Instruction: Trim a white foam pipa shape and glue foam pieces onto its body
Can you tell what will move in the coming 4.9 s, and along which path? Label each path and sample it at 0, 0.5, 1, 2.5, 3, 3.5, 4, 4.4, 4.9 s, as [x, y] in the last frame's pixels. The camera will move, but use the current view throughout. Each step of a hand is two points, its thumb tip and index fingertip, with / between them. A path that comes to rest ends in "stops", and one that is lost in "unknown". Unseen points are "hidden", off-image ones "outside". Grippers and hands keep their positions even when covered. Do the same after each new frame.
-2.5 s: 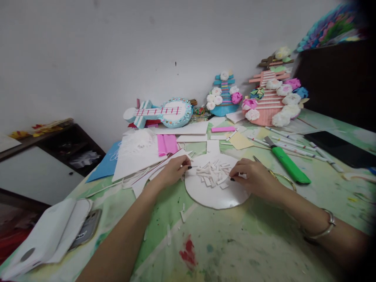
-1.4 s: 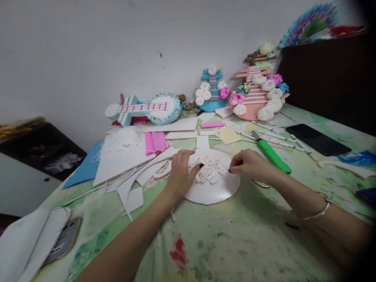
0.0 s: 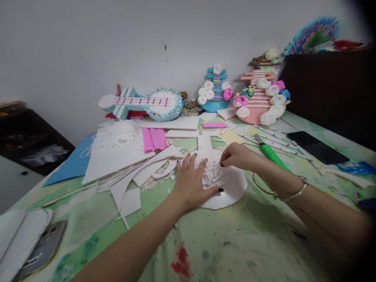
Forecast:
left hand: [222, 190]/[207, 160] [221, 192]/[218, 167] [221, 191]/[215, 164] [219, 188]/[217, 163] [218, 187]/[215, 161] [218, 186]/[208, 159] [218, 186]/[208, 159] [185, 159]/[183, 154] [183, 164]/[191, 160]
right hand: [224, 165]/[220, 166] [248, 186]/[241, 184] [249, 192]/[243, 195] [240, 178]/[233, 178] [243, 178]/[236, 178] [238, 182]/[233, 183] [234, 180]/[233, 179] [245, 166]/[244, 167] [238, 172]/[238, 170]

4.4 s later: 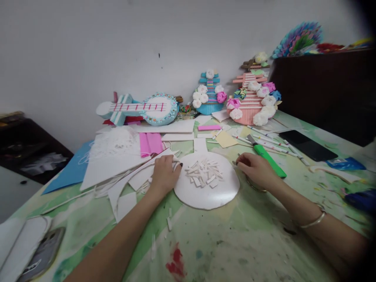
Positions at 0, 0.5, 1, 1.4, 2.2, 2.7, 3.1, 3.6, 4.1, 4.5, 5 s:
white foam pipa shape: [206, 180] [206, 182] [213, 164] [214, 164] [214, 165] [215, 166] [216, 166] [214, 165] [211, 170] stops
pile of small white foam pieces: [204, 173] [204, 173] [210, 161] [214, 159] [211, 162] [212, 162] [217, 162] [210, 159] [207, 167] stops
left hand: [179, 162]/[178, 157] [178, 167]/[186, 162] [171, 153]/[177, 146] [202, 138]/[205, 133] [205, 143]/[210, 143] [208, 146]/[212, 147] [218, 163]/[216, 157] [218, 182]/[223, 181] [217, 178]/[219, 179] [186, 172]/[190, 172] [167, 216]/[167, 222]
right hand: [237, 166]/[237, 167] [231, 172]/[231, 171] [240, 160]/[241, 155] [240, 159]/[240, 153] [240, 158]/[240, 154] [239, 160]/[239, 156] [239, 159]/[238, 155] [239, 160]/[237, 155] [234, 165]/[232, 162] [242, 163]/[240, 162] [250, 173]/[251, 171]

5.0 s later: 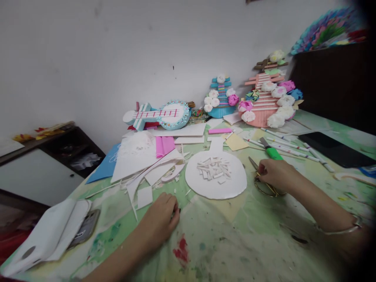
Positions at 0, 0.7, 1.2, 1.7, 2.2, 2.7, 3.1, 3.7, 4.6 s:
left hand: [176, 209]/[176, 215] [168, 189]/[174, 188] [180, 176]/[182, 178] [198, 170]/[199, 171] [197, 171]/[202, 170] [196, 170]/[201, 171] [195, 172]/[201, 175] [167, 235]/[178, 225] [177, 188]/[176, 190]

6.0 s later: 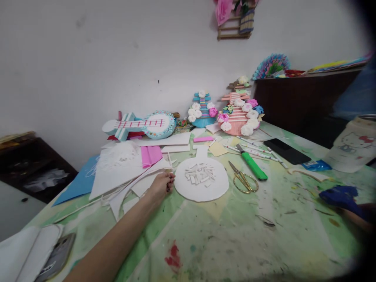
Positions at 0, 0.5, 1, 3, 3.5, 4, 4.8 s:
white foam pipa shape: [201, 178] [201, 178] hidden [202, 186] stops
blue hot glue gun: hidden hidden [232, 150] [229, 178] [230, 178] [231, 177] [234, 174]
left hand: [174, 179]/[174, 178] [183, 173]/[174, 178] unknown

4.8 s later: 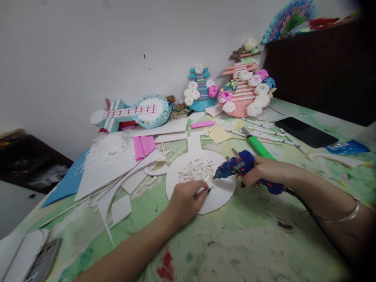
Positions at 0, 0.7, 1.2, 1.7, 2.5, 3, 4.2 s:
blue hot glue gun: [240, 166] [240, 166] [240, 166] [237, 165] [236, 163] [228, 166] [237, 163]
left hand: [206, 190]/[209, 189] [211, 195]/[213, 187] [201, 186]/[205, 178] [193, 182]/[193, 170] [187, 185]/[184, 179] [185, 197]/[185, 201] [193, 173]/[194, 174]
right hand: [245, 184]/[241, 179] [245, 184]/[242, 180] [246, 183]/[242, 178] [240, 183]/[237, 177] [235, 180]/[226, 173] [225, 180]/[220, 176] [227, 178]/[218, 169]

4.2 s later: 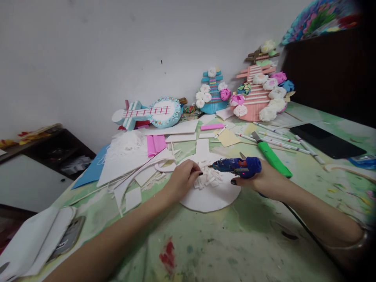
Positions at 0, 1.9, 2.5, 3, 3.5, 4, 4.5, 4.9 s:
blue hot glue gun: [242, 167] [234, 164] [237, 164] [238, 164] [242, 158] stops
left hand: [199, 173]/[199, 174] [141, 205]/[143, 186] [157, 181]/[153, 179] [153, 178]/[153, 182] [187, 169]/[185, 173] [202, 165]/[204, 166] [190, 163]/[199, 157] [192, 165]/[200, 162]
right hand: [231, 180]/[223, 171] [224, 175]/[227, 169] [224, 174]/[226, 167] [226, 175]/[225, 168] [229, 169]/[230, 163] [233, 167]/[233, 161] [232, 167]/[234, 164] [233, 168]/[232, 160]

